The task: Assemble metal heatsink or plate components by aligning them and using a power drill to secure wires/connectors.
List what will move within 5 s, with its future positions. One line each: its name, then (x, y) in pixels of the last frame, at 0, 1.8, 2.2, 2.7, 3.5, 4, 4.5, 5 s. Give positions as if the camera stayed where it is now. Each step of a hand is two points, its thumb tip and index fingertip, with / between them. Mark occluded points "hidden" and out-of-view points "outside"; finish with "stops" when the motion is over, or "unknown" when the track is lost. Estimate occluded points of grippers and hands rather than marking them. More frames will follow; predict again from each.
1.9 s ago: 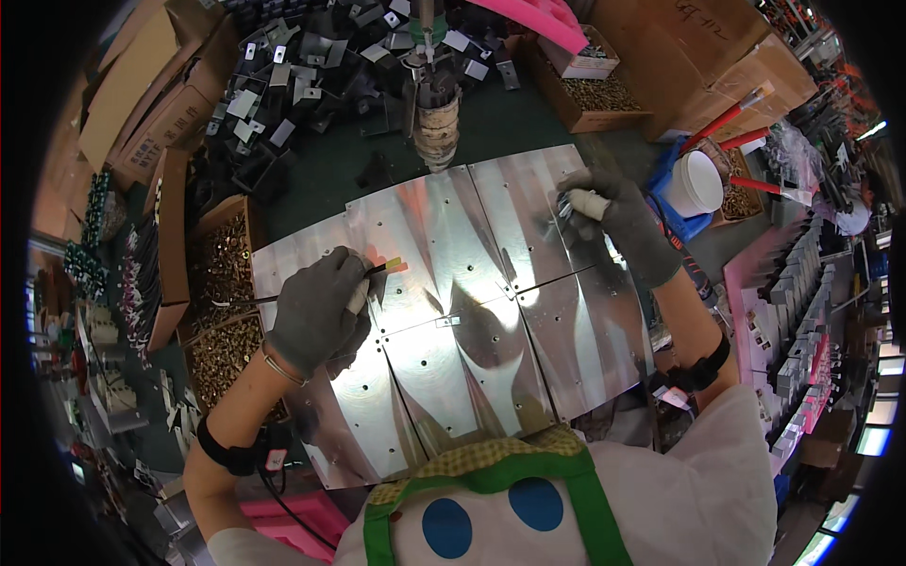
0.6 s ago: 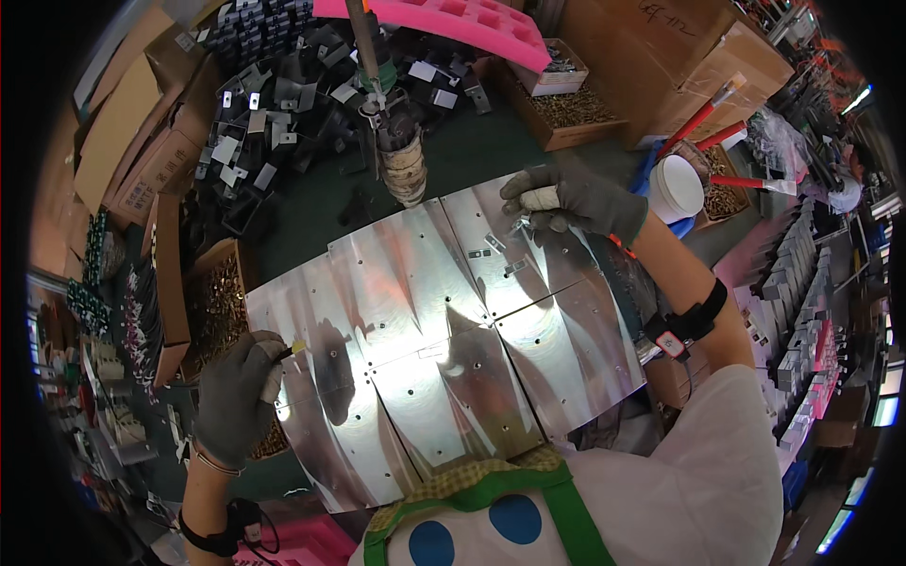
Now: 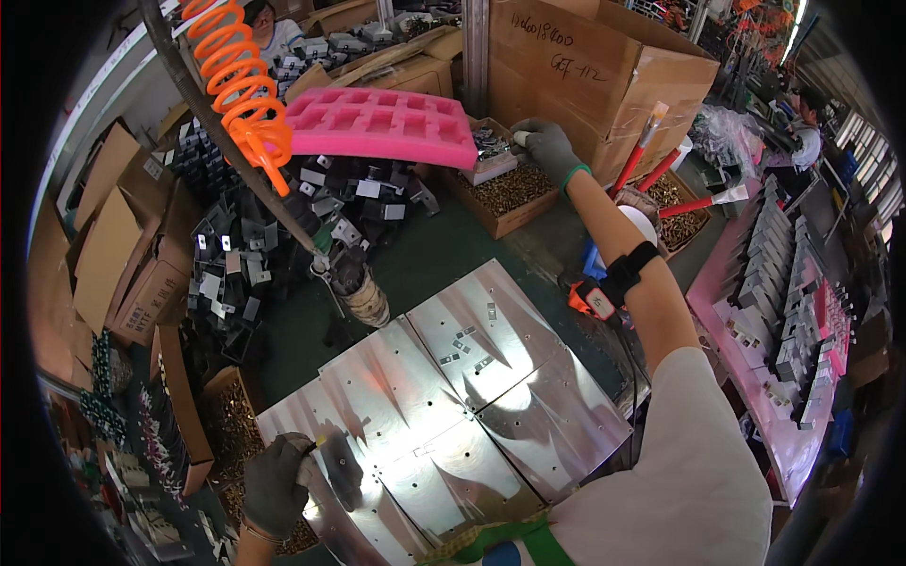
black cable with yellow sleeve: (290, 456) (303, 457) (307, 452) (306, 450) (310, 450) (313, 454) (311, 451) (308, 448)
left hand: (313, 462)/(307, 447) (313, 471)/(325, 440) (321, 457)/(325, 435) (327, 448)/(330, 429) stops
right hand: (514, 134)/(508, 130) (482, 150)/(479, 146) (493, 148)/(490, 142) (489, 146)/(493, 142) (504, 155)/(493, 152) (505, 157)/(496, 153) (501, 131)/(500, 126) (512, 172)/(506, 174)

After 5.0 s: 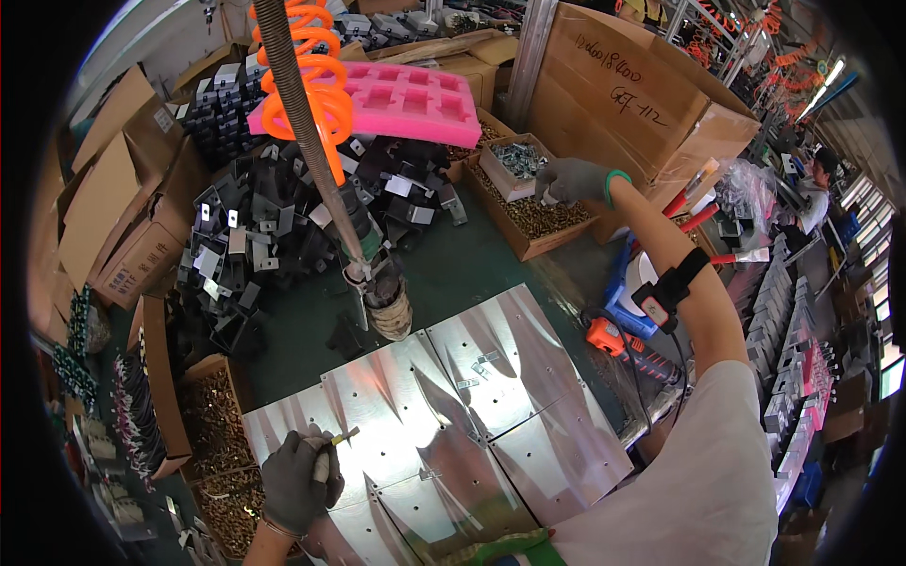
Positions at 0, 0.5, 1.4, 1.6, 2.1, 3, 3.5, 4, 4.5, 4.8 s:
black cable with yellow sleeve: (300, 457) (296, 458) (266, 491) (256, 497) (258, 494) (292, 482) (331, 509) (324, 500) (317, 478) (303, 483)
left hand: (326, 458)/(324, 444) (326, 457)/(323, 444) (301, 488)/(298, 466) (290, 492)/(286, 472) (290, 490)/(287, 471) (291, 488)/(295, 469) (330, 517)/(333, 496) (343, 504)/(345, 485) (354, 476)/(359, 468) (351, 471)/(356, 468)
right hand: (548, 195)/(540, 195) (530, 144)/(533, 139) (534, 200)/(526, 187) (519, 292)/(512, 288) (522, 318)/(513, 303) (567, 498)/(554, 491) (528, 519)/(513, 525) (566, 530)/(565, 528) (528, 189)/(527, 181) (551, 215)/(551, 202)

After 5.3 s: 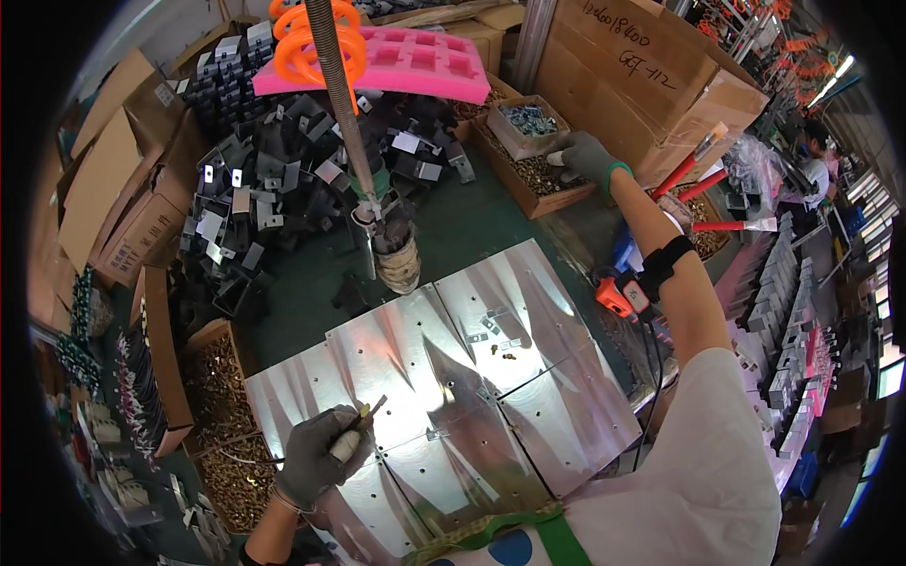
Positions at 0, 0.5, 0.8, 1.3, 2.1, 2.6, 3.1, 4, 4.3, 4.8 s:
black cable with yellow sleeve: (304, 451) (301, 452) (299, 454) (292, 456) (208, 442) (234, 436) stops
small metal clip: hidden hidden hidden hidden (514, 310) (342, 411) (343, 392) (320, 413) stops
handful of brass screws: hidden (570, 148) (500, 373) stops
left hand: (359, 437)/(362, 433) (365, 437)/(361, 433) (362, 439)/(362, 432) (335, 446)/(337, 426) (254, 429)/(248, 414) (295, 434)/(293, 421) (300, 434)/(295, 424) (298, 429)/(293, 418) (313, 423)/(309, 407) (309, 421)/(308, 410)
right hand: (552, 161)/(548, 157) (572, 130)/(569, 139) (533, 273)/(531, 273) (663, 305)/(666, 278) (537, 322)/(535, 308) (369, 414)/(358, 405) (354, 388)/(349, 377) (331, 413)/(334, 405) (331, 415)/(332, 402) (612, 275)/(608, 250)

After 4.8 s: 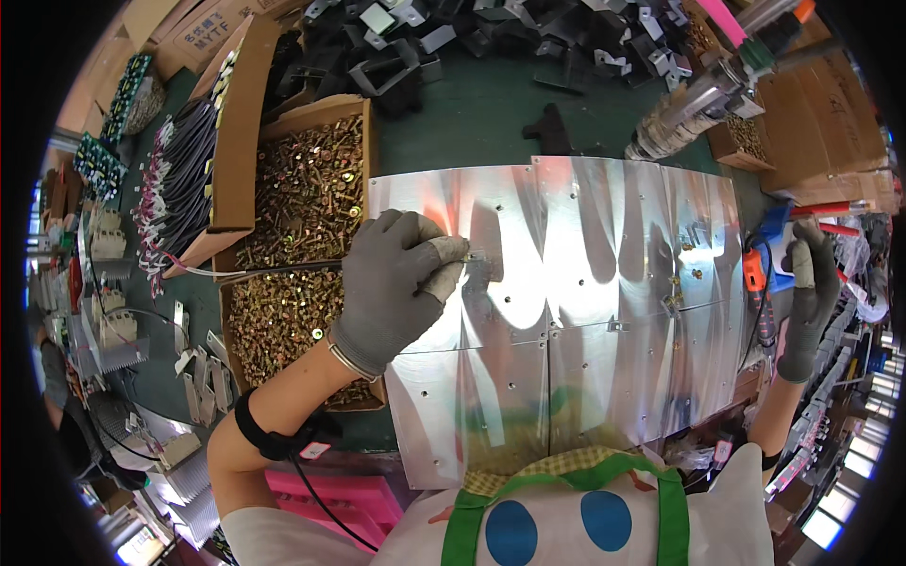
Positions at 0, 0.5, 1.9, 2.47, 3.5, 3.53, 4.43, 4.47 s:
orange and black power drill: (760, 293) (751, 290) hidden (743, 103) (709, 131) (716, 137) (554, 195) (550, 202)
small metal clip: (476, 258) (462, 252) (474, 254) (467, 231) (476, 255) stops
left hand: (445, 262)/(460, 246) (428, 254)/(440, 243) (449, 265)/(459, 248) (462, 270)/(467, 249) stops
right hand: (795, 252)/(795, 231) (749, 320)/(770, 292) unknown

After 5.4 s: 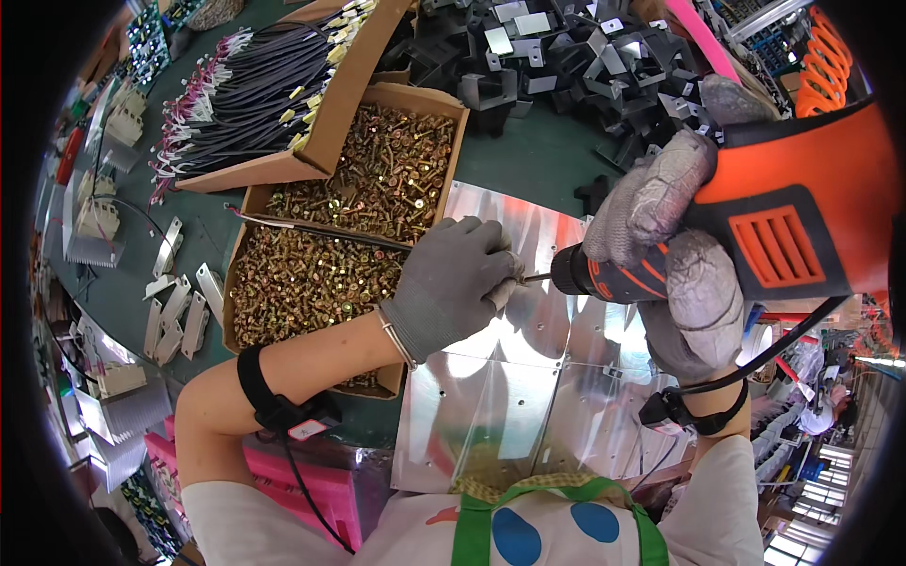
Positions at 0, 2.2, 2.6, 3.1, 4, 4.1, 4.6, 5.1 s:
black cable with yellow sleeve: (368, 239) (400, 247) stops
black cable with yellow sleeve: hidden hidden hidden hidden (334, 383) (333, 392) (349, 394) (350, 365)
orange and black power drill: (729, 226) (714, 339) (715, 357) stops
small metal clip: hidden hidden hidden (673, 308) (518, 388) stops
left hand: (507, 283)/(507, 272) (308, 38)/(321, 26) unknown
right hand: (691, 264)/(655, 205) (702, 359)/(720, 340) (720, 354)/(736, 330) (700, 306)/(705, 283) (537, 398)/(540, 389) (539, 393)/(546, 383) (538, 410)/(548, 395) (535, 403)/(543, 393)

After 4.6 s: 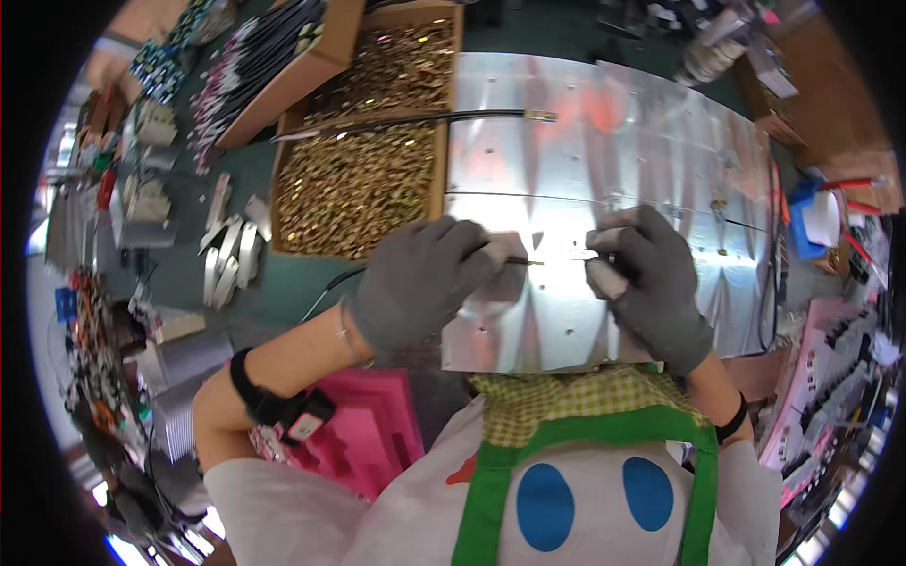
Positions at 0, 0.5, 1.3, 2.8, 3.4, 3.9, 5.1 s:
black cable with yellow sleeve: (389, 265) (387, 231) (398, 293) (428, 280) (431, 272) (428, 274) (409, 281)
orange and black power drill: (781, 209) (781, 209) (781, 209) (781, 209) (803, 215) (877, 361) (787, 267)
small metal clip: (583, 253) (577, 247) (547, 290) (521, 292) (520, 290) (518, 291) (547, 289)
left hand: (476, 274)/(498, 244) (485, 252)/(500, 235) (465, 301)/(494, 273) (510, 297)/(530, 279) (511, 300)/(528, 282) (505, 295)/(529, 281) (518, 303)/(534, 284)
right hand: (599, 264)/(605, 245) (594, 256)/(599, 241) (564, 304)/(574, 284) (619, 282)/(624, 246) (795, 246)/(830, 226) (878, 389)/(890, 345) (842, 311)/(844, 138)

